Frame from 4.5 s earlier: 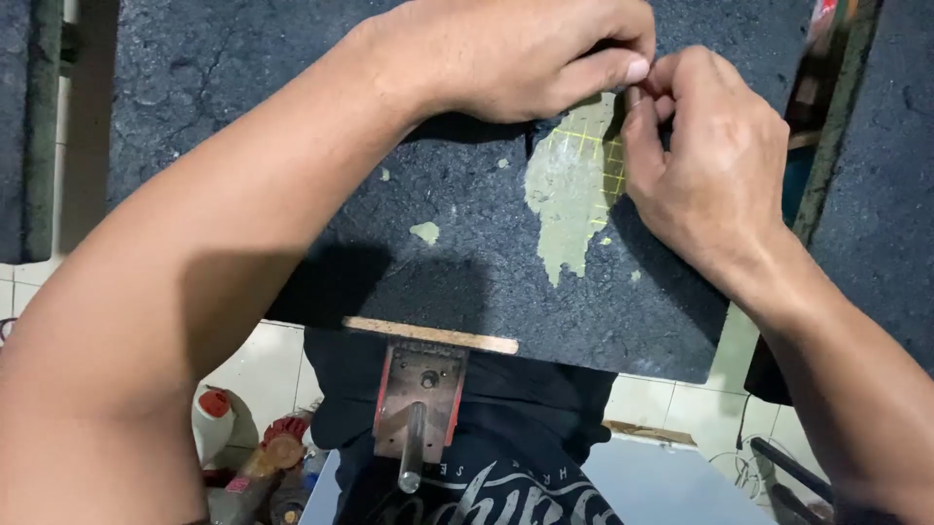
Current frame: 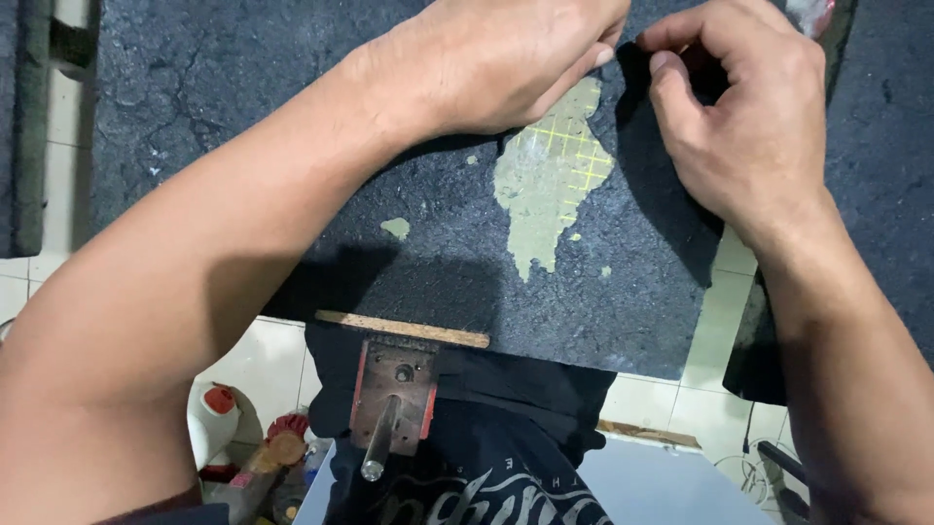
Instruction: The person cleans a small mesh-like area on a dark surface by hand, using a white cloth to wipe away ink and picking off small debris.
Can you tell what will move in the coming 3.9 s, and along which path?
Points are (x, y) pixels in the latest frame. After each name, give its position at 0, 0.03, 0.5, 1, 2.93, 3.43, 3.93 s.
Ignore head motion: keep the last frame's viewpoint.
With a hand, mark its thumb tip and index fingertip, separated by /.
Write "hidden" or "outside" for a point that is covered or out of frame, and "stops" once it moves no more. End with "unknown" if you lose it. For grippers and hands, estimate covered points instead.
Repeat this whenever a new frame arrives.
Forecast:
left hand: (608, 51)/(586, 43) (608, 51)/(586, 43) (605, 65)/(580, 55) (587, 61)/(581, 57) unknown
right hand: (667, 52)/(651, 45) (668, 51)/(653, 45) (595, 78)/(614, 63) (611, 63)/(618, 64) unknown

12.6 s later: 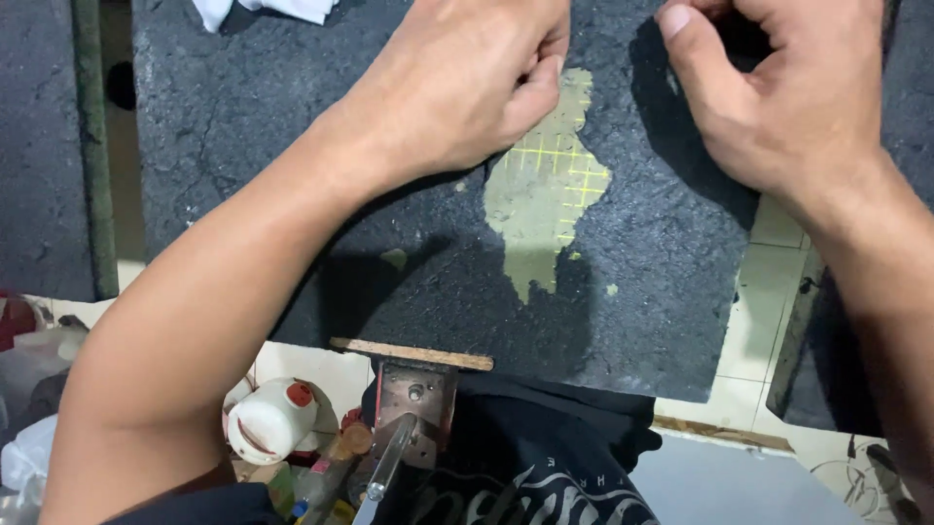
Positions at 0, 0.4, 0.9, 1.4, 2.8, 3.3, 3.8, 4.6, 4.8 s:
peeling scrap of dark coating: hidden (533, 79) hidden hidden hidden hidden hidden (556, 82) (556, 82)
left hand: (530, 66)/(535, 66) (539, 64)/(551, 47) (545, 47)/(533, 54) (565, 34)/outside unknown
right hand: (676, 10)/(691, 39) (673, 14)/(679, 30) (664, 19)/(674, 23) (664, 19)/(669, 28) (607, 170)/(623, 140) (647, 159)/(661, 162) (653, 152)/(659, 163) (715, 44)/(772, 38) (682, 39)/(715, 56)

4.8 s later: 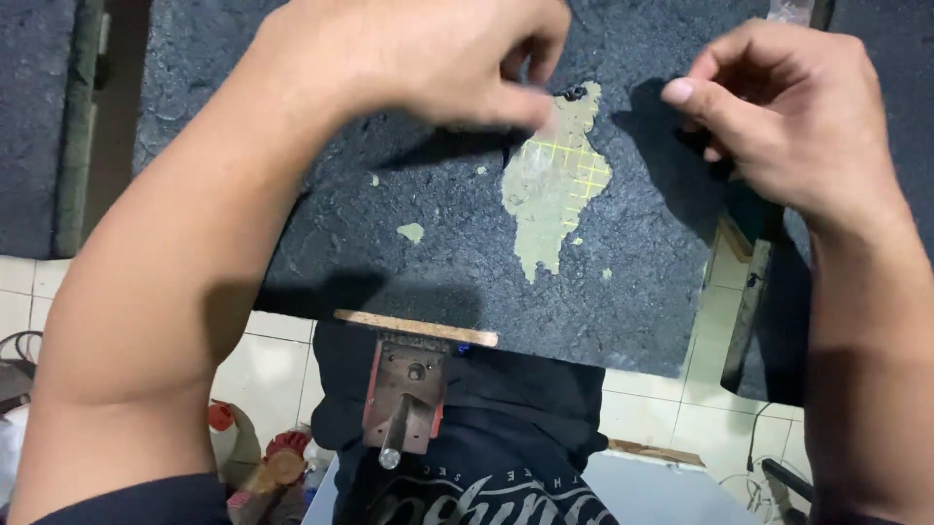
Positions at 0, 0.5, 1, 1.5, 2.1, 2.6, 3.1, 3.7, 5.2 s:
peeling scrap of dark coating: (574, 93) (574, 93) (568, 95) (555, 82) (555, 87) (548, 73) (559, 51) (572, 54) hidden
left hand: (552, 133)/(523, 82) (529, 159)/(496, 114) (521, 122)/(514, 109) (520, 140)/(485, 122) (520, 129)/(487, 117) (529, 164)/(453, 137) (569, 95)/(567, 41) (551, 80)/(583, 43) (559, 79)/(554, 84)
right hand: (665, 78)/(690, 94) (657, 67)/(650, 61) (589, 107)/(588, 100) (580, 101)/(574, 89) (574, 80)/(569, 74) (573, 58)/(567, 61) (572, 66)/(583, 47) (593, 68)/(571, 67) (506, 308)/(530, 148)

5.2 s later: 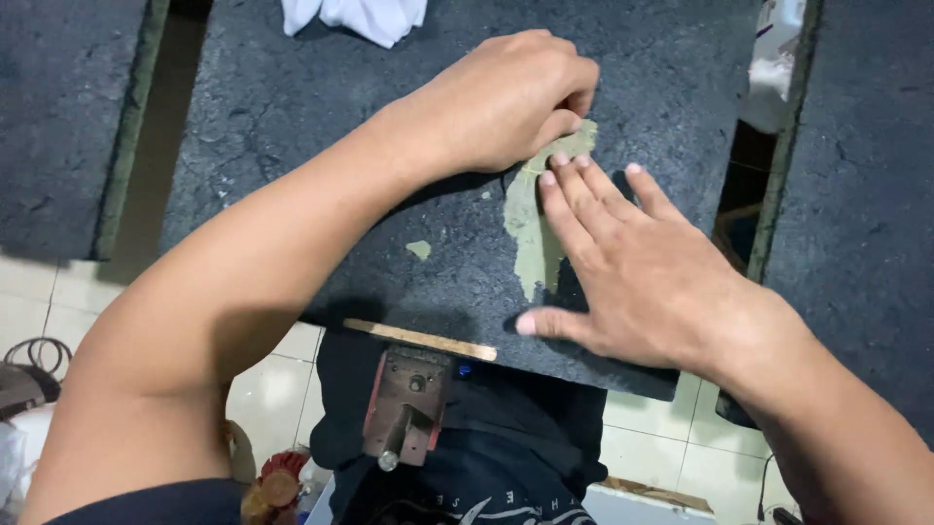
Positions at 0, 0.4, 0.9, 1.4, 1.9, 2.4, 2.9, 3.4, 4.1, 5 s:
peeling scrap of dark coating: hidden hidden (613, 115) (616, 100) (609, 105) (599, 107) (592, 99) (602, 111) (565, 120) (558, 108)
left hand: (567, 116)/(562, 119) (582, 132)/(578, 107) (575, 109)/(588, 108) (581, 100)/(584, 105) (566, 106)/(578, 102) (588, 103)/(564, 119) (591, 50)/(600, 88) (606, 35)/(606, 91) unknown
right hand: (512, 325)/(540, 175) (566, 338)/(548, 196) (633, 128)/(631, 118) (635, 102)/(635, 96) (627, 106)/(627, 105) (628, 100)/(629, 105) (622, 87)/(624, 80) (615, 86)/(627, 91) (583, 123)/(579, 118) (573, 117)/(588, 119)

